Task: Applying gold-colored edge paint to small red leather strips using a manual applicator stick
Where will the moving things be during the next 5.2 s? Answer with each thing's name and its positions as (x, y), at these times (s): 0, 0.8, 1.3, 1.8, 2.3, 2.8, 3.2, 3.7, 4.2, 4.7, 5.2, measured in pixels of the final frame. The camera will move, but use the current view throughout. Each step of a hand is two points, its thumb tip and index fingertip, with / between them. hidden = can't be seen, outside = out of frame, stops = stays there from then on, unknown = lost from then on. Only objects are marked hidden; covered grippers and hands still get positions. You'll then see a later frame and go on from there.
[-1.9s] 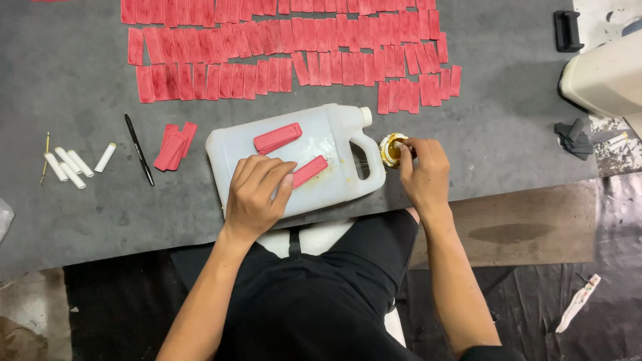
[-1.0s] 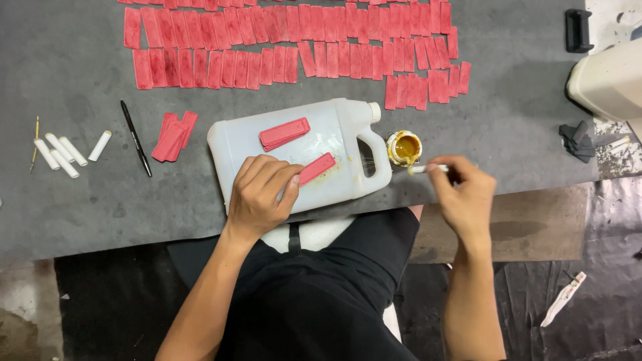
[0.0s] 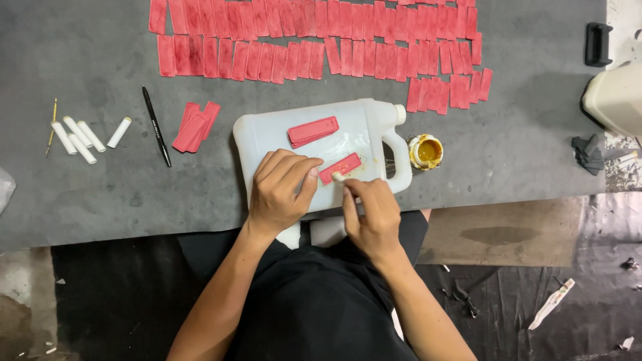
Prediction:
white applicator stick: (343, 179) (343, 168) (341, 176) (334, 183) (356, 165) (349, 166) (360, 156) (367, 151) (365, 163) (364, 165) (342, 180)
right hand: (346, 186)/(343, 181) (348, 172)/(342, 170) (350, 182)/(346, 180) (342, 189)/(336, 188) (362, 172)/(356, 170) (355, 172)/(351, 169) (368, 163)/(364, 161) (377, 157)/(371, 155) (373, 170)/(370, 169) (369, 174)/(363, 171) (347, 189)/(344, 187)

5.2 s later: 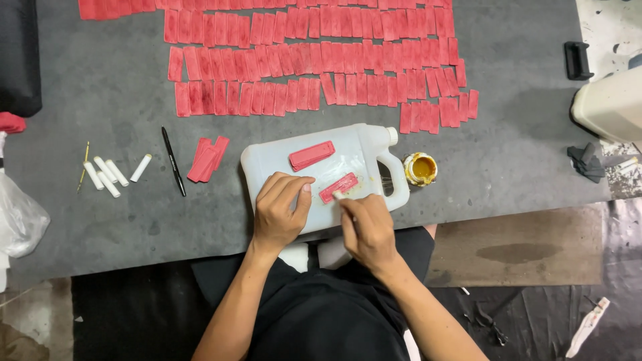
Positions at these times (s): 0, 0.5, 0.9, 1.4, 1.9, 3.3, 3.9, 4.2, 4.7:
white applicator stick: (340, 197) (332, 195) (361, 192) (394, 194) (389, 183) (395, 185) (433, 199) (473, 217) (491, 215)
red leather strip: (338, 188) (338, 188) (338, 188) (338, 188) (341, 190) (342, 190) (413, 166) (471, 126) (478, 132)
left hand: (306, 182)/(315, 181) (306, 182)/(316, 183) (307, 187)/(319, 183) (322, 208)/(314, 191) (325, 205)/(327, 198) (333, 207)/(328, 195) (393, 179)/(392, 164) (458, 131)/(465, 118) (472, 118)/(483, 118)
right hand: (345, 205)/(342, 203) (338, 203)/(333, 201) (371, 197)/(365, 196) (404, 201)/(403, 195) (399, 191)/(397, 185) (403, 190)/(401, 185) (439, 207)/(441, 201) (478, 226)/(481, 220) (497, 223)/(497, 218)

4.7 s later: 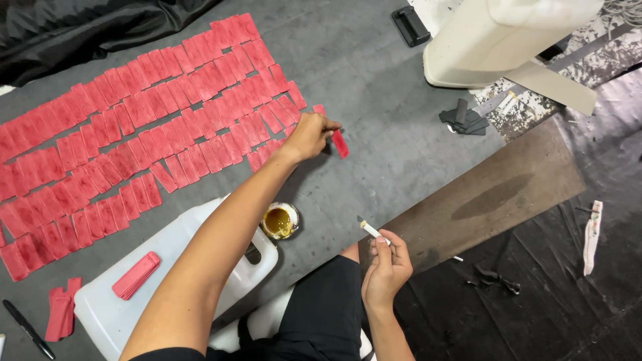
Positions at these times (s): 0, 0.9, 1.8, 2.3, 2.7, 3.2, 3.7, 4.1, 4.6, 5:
white applicator stick: (373, 232) (364, 229) (300, 266) (291, 235) (278, 218) (284, 253) (280, 237) (252, 275) (170, 298) (166, 296)
red leather strip: (136, 275) (136, 275) (137, 267) (180, 289) stops
left hand: (330, 132)/(342, 126) (307, 132)/(305, 142) (131, 292)/(115, 275) (175, 315)/(160, 295) (157, 316)/(155, 304) (149, 317)/(151, 307) (141, 319)/(145, 310) (137, 318)/(143, 308) (127, 323)/(133, 311) (127, 324)/(131, 312)
right hand: (381, 238)/(380, 232) (372, 236)/(371, 230) (312, 272)/(310, 267) (298, 237)/(298, 231) (279, 217)/(278, 214) (285, 251)/(282, 251) (288, 235)/(284, 233) (261, 281)/(265, 271) (180, 298)/(171, 297) (176, 300)/(167, 301)

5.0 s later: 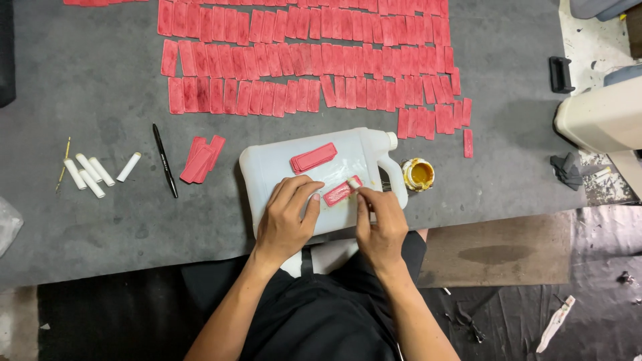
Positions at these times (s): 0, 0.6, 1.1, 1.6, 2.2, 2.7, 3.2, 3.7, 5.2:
white applicator stick: (356, 186) (356, 191) (341, 196) (331, 202) (340, 201) (334, 206) (347, 198) (357, 187) (367, 174)
right hand: (362, 193)/(357, 190) (362, 198)/(358, 194) (348, 200)/(344, 199) (338, 206)/(335, 206) (348, 202)/(345, 202) (342, 211)/(337, 210) (357, 203)/(351, 204) (365, 193)/(362, 192) (375, 180)/(369, 179)

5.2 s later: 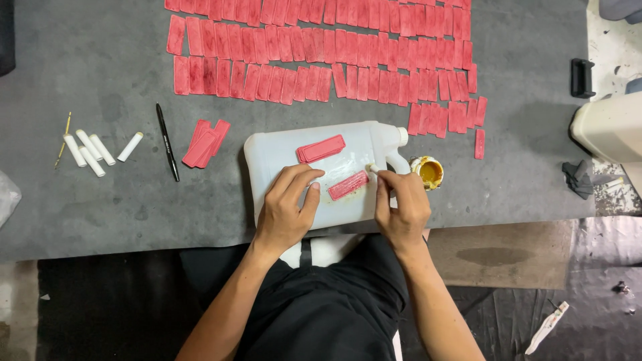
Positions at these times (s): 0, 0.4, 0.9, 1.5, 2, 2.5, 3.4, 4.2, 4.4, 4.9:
white applicator stick: (375, 169) (367, 176) (371, 184) (364, 184) (327, 222) (396, 211) (409, 213) (468, 237) (475, 243) (478, 221)
red leather strip: (348, 186) (348, 186) (348, 186) (348, 186) (348, 186) (350, 187) (357, 190) (469, 160) (469, 153) (467, 148)
left hand: (313, 181)/(323, 172) (314, 180)/(324, 171) (313, 180)/(323, 172) (314, 181)/(324, 172) (316, 182)/(325, 173) (317, 202)/(331, 191) (340, 202)/(346, 196) (462, 141)/(462, 150) (464, 130)/(464, 137) (457, 122)/(472, 129)
right hand: (384, 176)/(377, 175) (374, 182)/(370, 181) (381, 191)/(376, 188) (372, 191)/(367, 188) (331, 227)/(325, 226) (405, 216)/(403, 212) (418, 216)/(417, 212) (477, 245)/(473, 239) (483, 249)/(480, 245) (485, 227)/(482, 223)

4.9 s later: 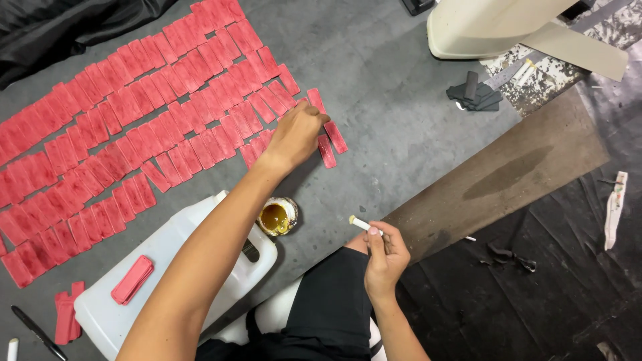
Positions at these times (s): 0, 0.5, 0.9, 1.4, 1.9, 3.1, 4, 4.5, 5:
white applicator stick: (365, 226) (353, 168) (354, 156) (337, 199) (300, 248) (283, 216) (282, 245) (181, 302) (158, 323)
red leather strip: (132, 279) (132, 279) (132, 279) (132, 279) (130, 288) (183, 294) stops
left hand: (295, 135)/(318, 129) (200, 202)/(218, 195) (121, 298)/(138, 303) (112, 307)/(88, 295) (117, 316)/(101, 304) (135, 326)/(133, 315) (129, 332)/(130, 321) stops
right hand: (374, 229)/(371, 224) (361, 171)/(358, 166) (361, 160)/(361, 158) (350, 204)/(345, 198) (314, 251)/(310, 244) (288, 213)/(282, 211) (289, 244)/(287, 239) (189, 302)/(185, 296) (166, 324)/(160, 325)

